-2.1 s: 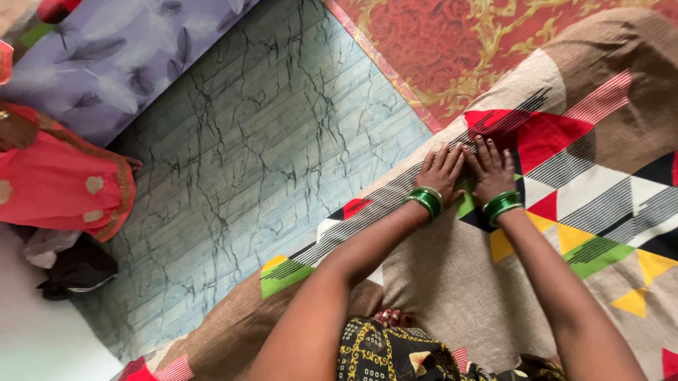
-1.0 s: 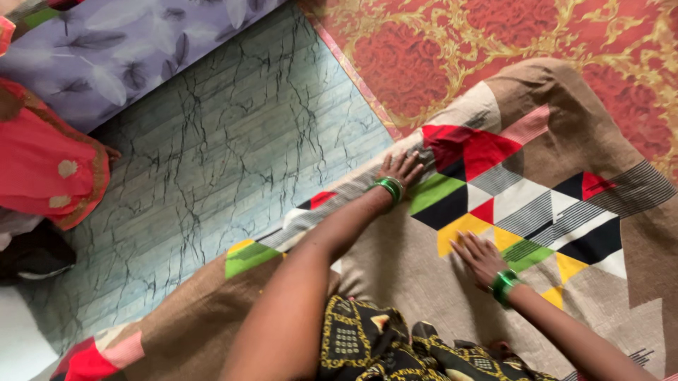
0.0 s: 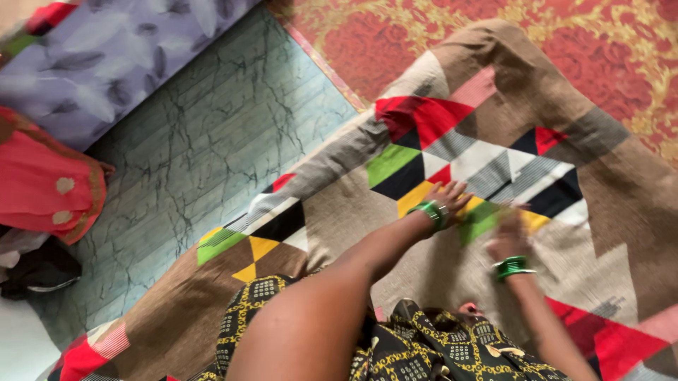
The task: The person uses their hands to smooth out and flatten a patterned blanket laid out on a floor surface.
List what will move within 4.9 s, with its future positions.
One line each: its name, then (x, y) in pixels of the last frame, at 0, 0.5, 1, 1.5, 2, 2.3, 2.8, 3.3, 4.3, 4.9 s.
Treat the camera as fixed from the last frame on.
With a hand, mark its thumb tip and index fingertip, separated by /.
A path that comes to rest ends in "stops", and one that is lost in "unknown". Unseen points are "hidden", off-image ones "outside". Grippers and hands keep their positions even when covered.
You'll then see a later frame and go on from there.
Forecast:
brown blanket with geometric pattern: (477, 228) (483, 230) (498, 259) (524, 268) (522, 279) (518, 275) (515, 264) (510, 254) (483, 220) (486, 222)
left hand: (456, 224)/(466, 196) (452, 234)/(462, 206) (446, 233)/(456, 204) (443, 231)/(453, 206) (442, 233)/(453, 206) (438, 231)/(448, 204) (439, 232)/(450, 205) (439, 231)/(449, 204) (447, 233)/(458, 207) (448, 233)/(461, 207)
right hand: (502, 234)/(505, 203) (544, 254)/(542, 222) (471, 271)/(473, 234) (563, 247)/(558, 210) (571, 225)/(567, 198) (498, 222)/(476, 198) (625, 193)/(636, 157) (507, 203)/(497, 170) (503, 163)/(492, 134) (594, 170)/(635, 142)

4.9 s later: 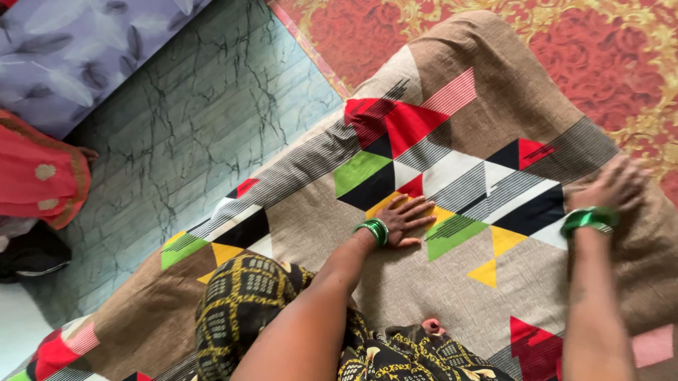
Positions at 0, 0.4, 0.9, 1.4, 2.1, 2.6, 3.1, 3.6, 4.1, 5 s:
brown blanket with geometric pattern: (461, 233) (457, 239) (464, 257) (477, 284) (503, 306) (505, 309) (514, 303) (499, 294) (507, 294) (500, 296)
left hand: (420, 244)/(435, 218) (420, 243)/(433, 216) (434, 256)/(450, 230) (472, 277)/(497, 260) (491, 233)/(507, 206) (489, 233)/(504, 207) (493, 234)/(509, 208) (493, 236)/(510, 210) (491, 236)/(507, 209) (495, 236)/(513, 209)
right hand: (581, 182)/(629, 156) (490, 252)/(486, 218) (577, 288)/(636, 291) (546, 288)/(554, 251) (594, 338)/(657, 379) (584, 325)/(647, 350) (655, 273)/outside outside outside (677, 278)/(677, 264)

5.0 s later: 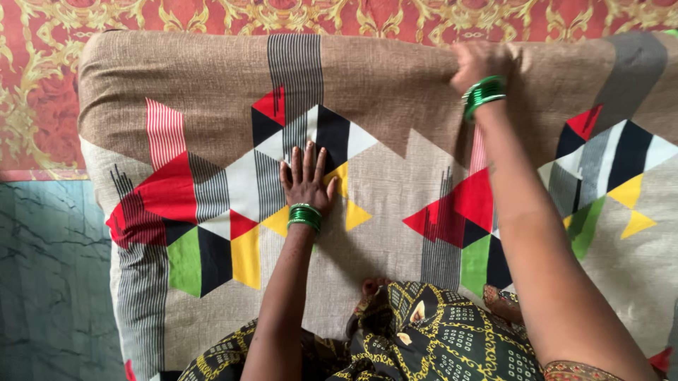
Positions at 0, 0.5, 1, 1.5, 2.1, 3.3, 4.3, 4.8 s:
brown blanket with geometric pattern: (387, 212) (391, 213) (393, 210) (410, 217) (426, 213) (407, 224) (432, 236) (428, 243)
left hand: (336, 179)/(322, 148) (332, 184)/(319, 151) (314, 179)/(316, 150) (401, 143)/(404, 103) (433, 197)/(452, 170) (434, 291)/(459, 268) (442, 295)/(467, 287) (460, 223)/(479, 205)
right hand: (467, 64)/(458, 54) (391, 142)/(368, 122) (508, 61)/(495, 39) (408, 106)/(421, 75) (452, 234)/(474, 203) (448, 219)/(473, 198) (508, 267)/(539, 246) (503, 274)/(541, 258)

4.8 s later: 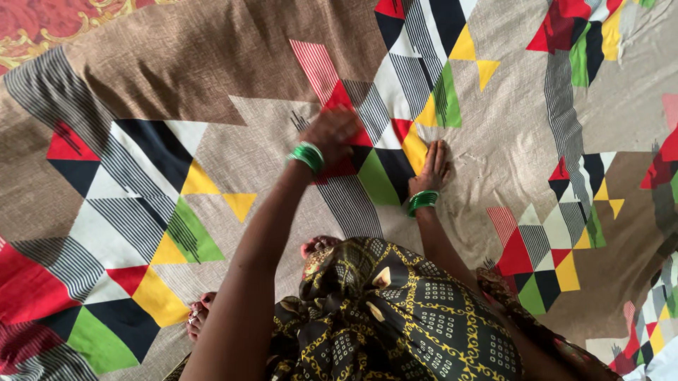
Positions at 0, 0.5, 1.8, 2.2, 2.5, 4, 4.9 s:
brown blanket with geometric pattern: (339, 185) (341, 192) (303, 205) (295, 198) (291, 189) (265, 183) (241, 190)
left hand: (351, 151)/(359, 125) (386, 201)/(400, 178) (264, 145)/(254, 112) (245, 234)/(255, 197) (213, 196)/(227, 160) (163, 214)/(155, 182) (129, 233)/(105, 200)
right hand: (419, 173)/(437, 142) (440, 153)/(441, 124) (323, 140)/(309, 98) (320, 182)/(281, 182) (325, 177)/(289, 164) (298, 163)/(246, 164) (242, 229)/(212, 249)

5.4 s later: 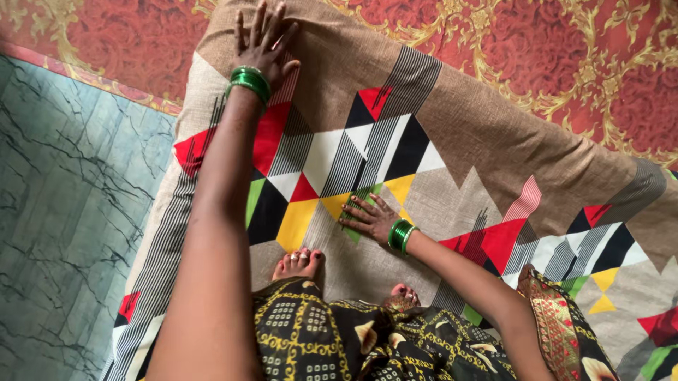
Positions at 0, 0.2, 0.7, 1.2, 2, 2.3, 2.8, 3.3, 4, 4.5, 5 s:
brown blanket with geometric pattern: (418, 217) (418, 214) (415, 211) (415, 211) (414, 205) (403, 201) (407, 204) (404, 212) (384, 201) (385, 202) (376, 199)
left hand: (303, 66)/(301, 26) (320, 145)/(325, 107) (296, 120)/(303, 81) (294, 84)/(307, 61) (283, 22)/outside (296, 24)/outside (335, 123)/(335, 86) (263, 105)/(256, 72) (269, 150)/(260, 118) (224, 109)/(197, 83) (258, 157)/(233, 125)
right hand: (369, 230)/(342, 222) (369, 224)/(342, 217) (383, 189)/(355, 168) (383, 190)/(358, 169) (383, 191)/(361, 171) (382, 193)/(361, 174) (380, 189)/(361, 169) (376, 184)/(357, 165) (380, 187)/(357, 164) (377, 190)/(357, 163) (339, 207)/(315, 180)

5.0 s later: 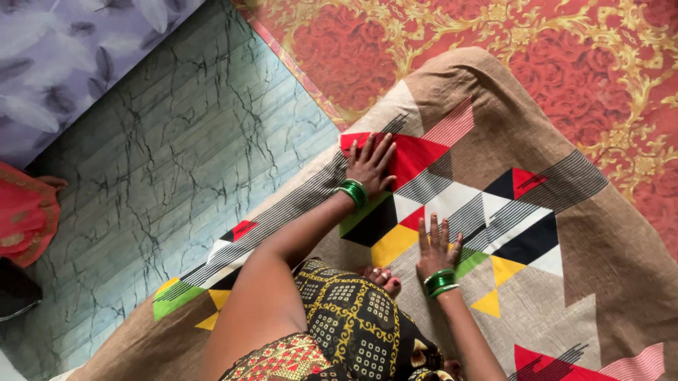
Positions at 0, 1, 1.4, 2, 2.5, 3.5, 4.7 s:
brown blanket with geometric pattern: (477, 265) (478, 262) (474, 259) (487, 275) (502, 303) (507, 325) (507, 327)
left hand: (395, 175)/(394, 141) (382, 126)/(378, 112) (382, 214)/(385, 180) (367, 132)/(362, 105) (413, 182)/(429, 158) (444, 202)/(464, 183) (466, 193)/(489, 169)
right hand: (429, 254)/(425, 219) (419, 236)/(414, 198) (400, 239)/(402, 197) (399, 235)/(400, 198) (396, 241)/(394, 203) (454, 246)/(470, 212) (498, 265)/(495, 227)

